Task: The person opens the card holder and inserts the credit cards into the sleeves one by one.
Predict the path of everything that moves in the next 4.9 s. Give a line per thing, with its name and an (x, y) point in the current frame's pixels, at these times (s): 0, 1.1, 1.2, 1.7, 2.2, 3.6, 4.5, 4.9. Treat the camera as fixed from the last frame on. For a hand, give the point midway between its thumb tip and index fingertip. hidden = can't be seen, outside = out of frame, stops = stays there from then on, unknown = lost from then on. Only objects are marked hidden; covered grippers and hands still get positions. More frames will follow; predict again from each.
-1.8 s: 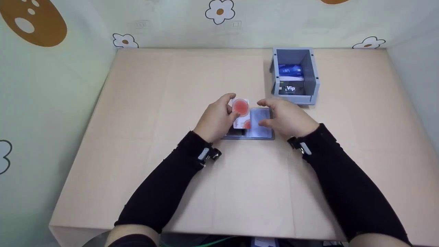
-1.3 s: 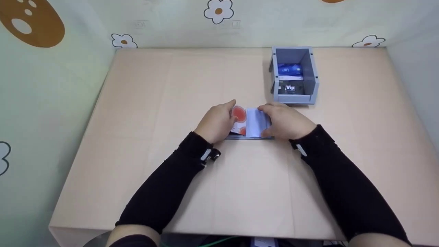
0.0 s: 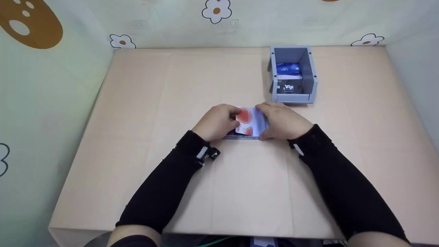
white card with red circles: (244, 121) (253, 121) (254, 121) (255, 121) (256, 122) (255, 119) (237, 121) (234, 123)
left hand: (238, 119) (244, 123) (245, 124) (246, 123) (247, 123) (255, 124) (232, 111) (229, 117)
right hand: (256, 124) (258, 122) (257, 122) (257, 122) (256, 125) (255, 108) (256, 105) (264, 99)

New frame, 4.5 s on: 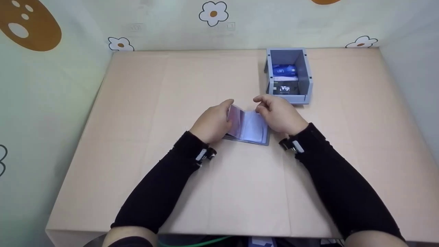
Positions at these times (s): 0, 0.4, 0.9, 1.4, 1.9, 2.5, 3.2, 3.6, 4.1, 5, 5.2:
black VIP card: (286, 88) (286, 88) (286, 88) (281, 87) (280, 86) (281, 81) (284, 69) (282, 71) (261, 100) (250, 119) (249, 119)
left hand: (229, 112) (226, 118) (224, 122) (225, 122) stops
right hand: (253, 106) (261, 100) (283, 79) (280, 87) (283, 87) (284, 83) (287, 69) (284, 63) (262, 93) (248, 113) (248, 114)

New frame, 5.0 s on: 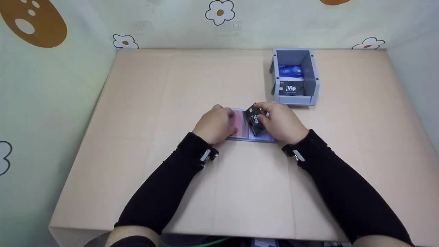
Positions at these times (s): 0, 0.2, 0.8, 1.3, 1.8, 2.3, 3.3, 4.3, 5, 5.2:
black VIP card: (255, 119) (255, 120) (253, 121) (250, 122) (249, 122) (245, 123) (238, 124) (236, 122) (241, 121) (243, 121)
left hand: (233, 124) (233, 124) (233, 124) (233, 124) (232, 123) (232, 124) (231, 122) (230, 114) (237, 115) (240, 116)
right hand: (254, 113) (253, 114) (252, 116) (252, 119) (254, 122) (249, 127) (243, 132) (246, 130) (270, 123) (269, 121)

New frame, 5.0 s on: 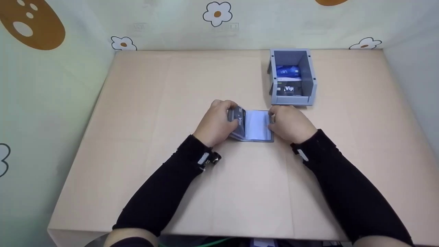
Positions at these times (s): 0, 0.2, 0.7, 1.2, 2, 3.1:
left hand: (235, 116) (238, 117) (247, 116) (255, 128) (252, 134) (250, 132)
right hand: (268, 123) (267, 122) (263, 120) (263, 122) (258, 122) (257, 127)

